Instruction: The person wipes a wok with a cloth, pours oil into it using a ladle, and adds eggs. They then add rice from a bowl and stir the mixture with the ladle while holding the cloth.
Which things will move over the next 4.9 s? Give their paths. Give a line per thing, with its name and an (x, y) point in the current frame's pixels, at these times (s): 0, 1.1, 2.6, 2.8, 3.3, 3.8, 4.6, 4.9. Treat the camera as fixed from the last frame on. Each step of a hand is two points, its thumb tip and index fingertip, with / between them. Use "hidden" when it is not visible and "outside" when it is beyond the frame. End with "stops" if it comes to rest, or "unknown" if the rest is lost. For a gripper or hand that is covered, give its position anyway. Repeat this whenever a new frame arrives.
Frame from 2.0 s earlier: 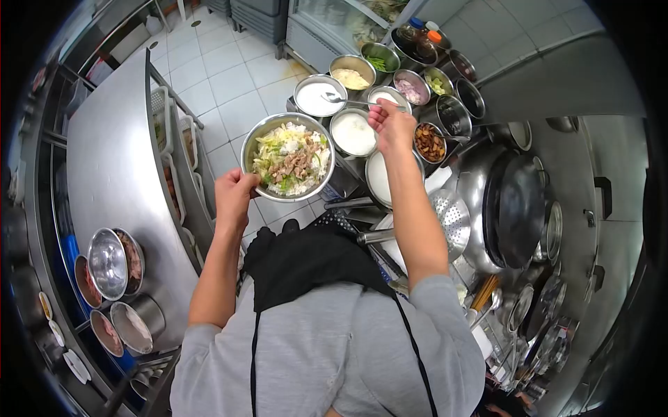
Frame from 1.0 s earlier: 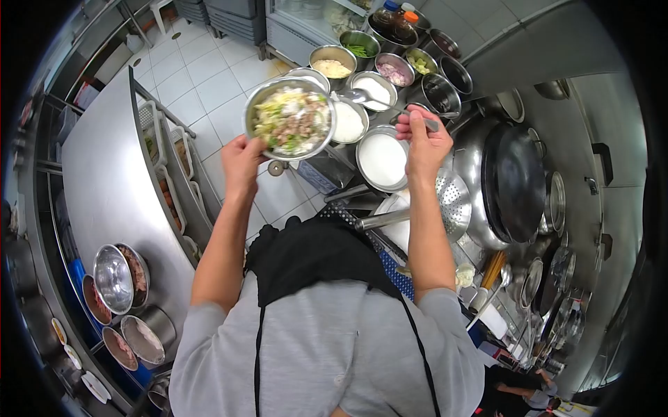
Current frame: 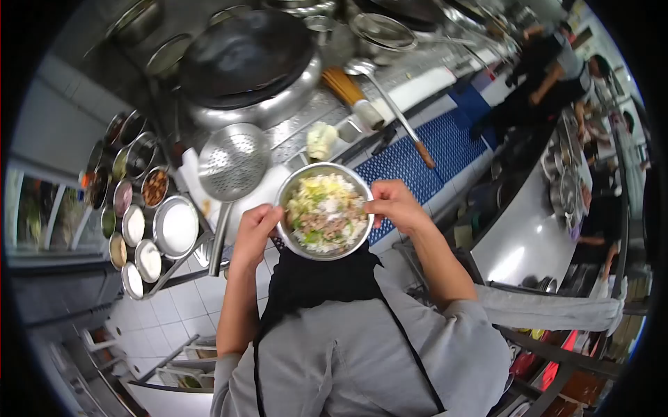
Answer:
steel bowl of rice, meat and vegetables: (325, 212) (527, 235) (529, 223) stops
pale yellow cloth: (322, 140) (322, 134) (342, 87) (314, 72) (354, 106) (355, 118) (358, 130) (365, 115)
long steel ladle with wooden handle: (390, 105) (390, 105) (310, 53) (318, 81) (377, 72) (380, 87) (389, 80) (389, 80)
fine mesh strainer: (384, 31) (384, 31) (384, 31) (384, 31) (384, 31) (384, 31) (396, 26) outside
left hand: (278, 213)/(279, 223) (330, 146)/(311, 128) (343, 73)/(330, 74) (319, 61)/(316, 60) (368, 94)/(357, 94) (365, 106)/(356, 106) (361, 117)/(362, 119) (365, 99)/(369, 104)
right hand: (364, 206)/(376, 208) (515, 249)/(512, 252) (355, 100)/(358, 79) (376, 126)/(373, 114) (398, 107)/(398, 107) (395, 123)/(400, 124) (449, 81)/(447, 81) (414, 31)/(417, 33)

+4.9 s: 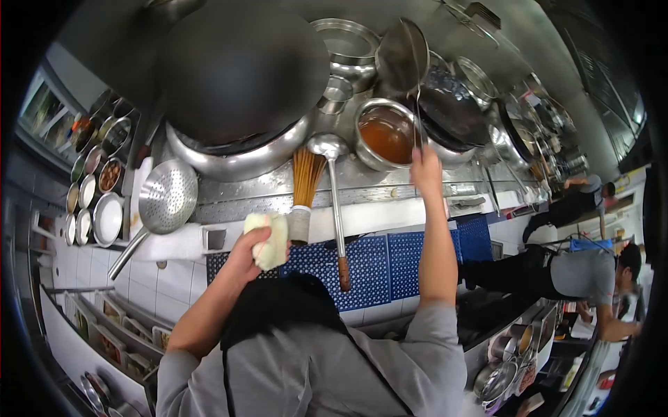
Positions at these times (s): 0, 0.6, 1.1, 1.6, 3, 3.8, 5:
pale yellow cloth: (267, 240) (260, 219) (178, 221) (154, 226) (131, 198) (383, 230) (189, 354)
long steel ladle with wooden handle: (336, 206) (336, 206) (327, 191) (392, 175) (265, 150) (314, 165) (331, 207)
fine mesh strainer: (403, 57) (331, 90) (250, 61) (220, 78) (245, 63) (398, 125) (398, 125)
left hand: (266, 228)/(282, 229) (255, 203)/(279, 200) (177, 216)/(185, 199) (151, 221)/(158, 205) (122, 178)/(140, 166) (396, 218)/(389, 215) (198, 355)/(191, 355)
right hand: (416, 152)/(419, 155) (274, 190)/(273, 185) (318, 239)/(325, 227) (385, 207)/(388, 198) (265, 169)/(262, 171) (317, 235)/(332, 214) (296, 333)/(298, 331)

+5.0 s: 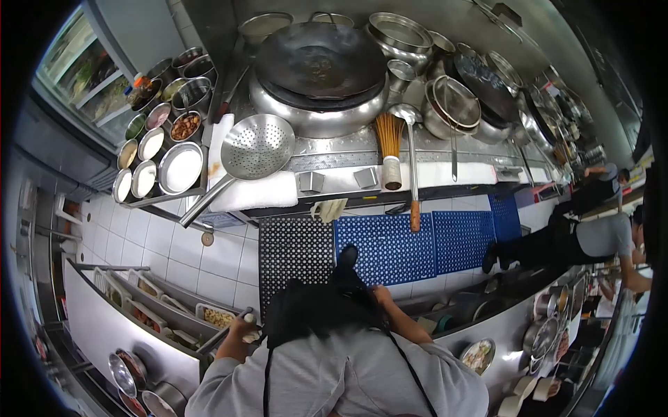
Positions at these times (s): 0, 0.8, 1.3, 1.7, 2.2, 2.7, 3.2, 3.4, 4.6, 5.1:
pale yellow cloth: (249, 323) (325, 136) (320, 103) (325, 102) (326, 99) (309, 85) (302, 95) (309, 99) (316, 94) (344, 197)
left hand: (261, 323)/(250, 324) (324, 117)/(329, 126) (319, 91)/(322, 95) (324, 89)/(328, 95) (323, 87)/(320, 92) (304, 72)/(311, 74) (302, 81)/(305, 84) (306, 86)/(313, 88) (314, 81)/(318, 85) (356, 189)/(355, 188)
right hand: (368, 291)/(369, 291) (372, 239)/(372, 241) (375, 193)/(370, 195) (376, 194)/(371, 194) (388, 262)/(389, 263) (394, 248)/(395, 250) (400, 259)/(402, 260) (407, 263)/(406, 268) (393, 272)/(393, 274) (369, 300)/(370, 302)

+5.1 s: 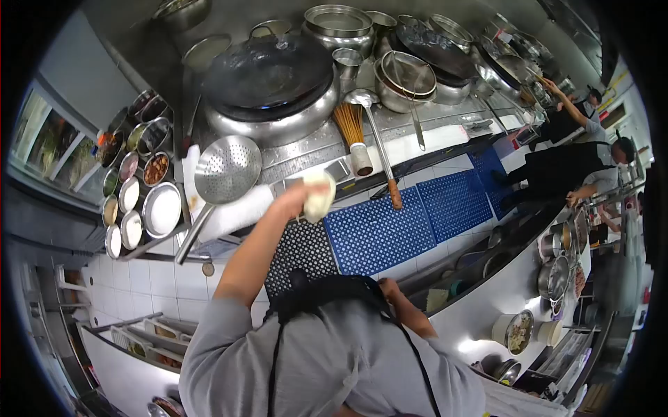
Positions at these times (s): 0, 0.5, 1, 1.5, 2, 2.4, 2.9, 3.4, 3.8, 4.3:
pale yellow cloth: (318, 195) (266, 272) (271, 110) (276, 102) (263, 101) (298, 87) (349, 56) (384, 41) (395, 46) (301, 96)
long steel ladle with wooden handle: (380, 146) (380, 146) (375, 138) (375, 128) (301, 96) (327, 81) (363, 58) (394, 39) (417, 51) (347, 45)
black wok: (268, 72) (268, 72) (268, 72) (267, 71) (271, 70) (304, 57) (346, 36) (371, 14) (386, 17) (305, 61)
left hand: (328, 185)/(328, 184) (275, 270)/(272, 267) (249, 97)/(273, 99) (267, 91)/(274, 91) (255, 87)/(262, 89) (294, 70)/(300, 74) (354, 44)/(352, 49) (395, 34)/(380, 36) (408, 49)/(388, 40) (300, 84)/(297, 87)
right hand: (374, 286)/(376, 287) (376, 248)/(372, 248) (378, 170)/(380, 173) (363, 172)/(367, 173) (341, 132)/(328, 108) (374, 109)/(375, 107) (403, 92)/(406, 93) (429, 81)/(428, 78) (450, 94)/(447, 80) (388, 86)/(383, 63)

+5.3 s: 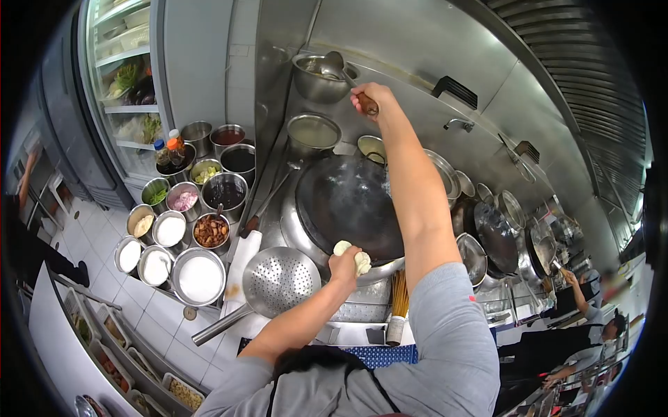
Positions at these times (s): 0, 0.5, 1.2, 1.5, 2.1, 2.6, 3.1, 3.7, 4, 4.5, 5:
pale yellow cloth: (354, 257) (352, 269) (368, 357) (369, 358) (301, 365) (301, 364) (403, 384) (484, 404) (518, 407) (533, 396) (529, 399)
long steel ladle with wooden handle: (351, 83) (424, 156) (435, 230) (436, 243) (480, 263) (442, 312) (507, 412) outside outside outside outside
left hand: (358, 249)/(355, 248) (354, 255)/(356, 257) (371, 365)/(371, 353) (370, 363)/(371, 351) (309, 366)/(297, 362) (307, 364)/(307, 362) (405, 390)/(409, 386) (489, 406)/(483, 404) (525, 401)/(517, 411) (540, 389)/(535, 399) (537, 393)/(530, 403)
right hand: (353, 90)/(354, 93) (438, 168)/(428, 170) (435, 266)/(437, 246) (436, 286)/(441, 261) (485, 294)/(478, 275) (427, 364)/(423, 349) outside outside outside outside outside

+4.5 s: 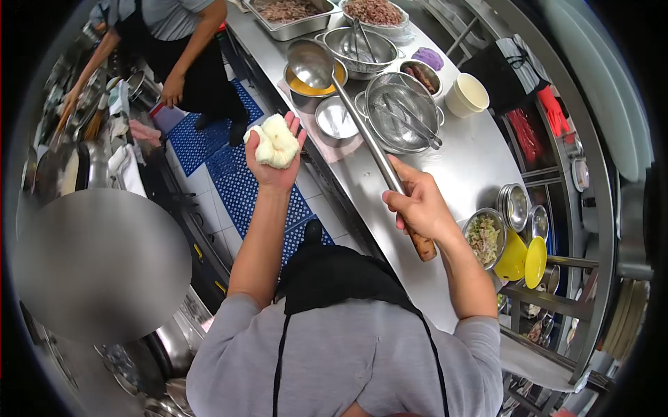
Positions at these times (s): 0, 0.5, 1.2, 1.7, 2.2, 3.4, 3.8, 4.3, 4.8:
pale yellow cloth: (273, 142) (279, 116) (274, 114) (278, 113) (270, 114) (299, 308) (314, 363) (333, 409) outside
long steel ladle with wooden handle: (365, 136) (358, 105) (353, 103) (357, 90) (353, 114) (382, 142) (383, 150) (386, 156) (377, 250)
left hand: (250, 134)/(280, 114) (260, 105)/(285, 95) (257, 102)/(284, 94) (264, 100)/(285, 93) (255, 103)/(277, 94) (285, 311)/(292, 275) (304, 371)/(302, 337) outside/(322, 391) outside/(347, 411)
right hand: (387, 198)/(388, 161) (382, 145)/(376, 128) (378, 152)/(375, 131) (392, 116)/(382, 114) (385, 160)/(373, 151) (390, 158)/(388, 163) (389, 155)/(390, 161) (398, 150)/(403, 155) (401, 245)/(387, 253)

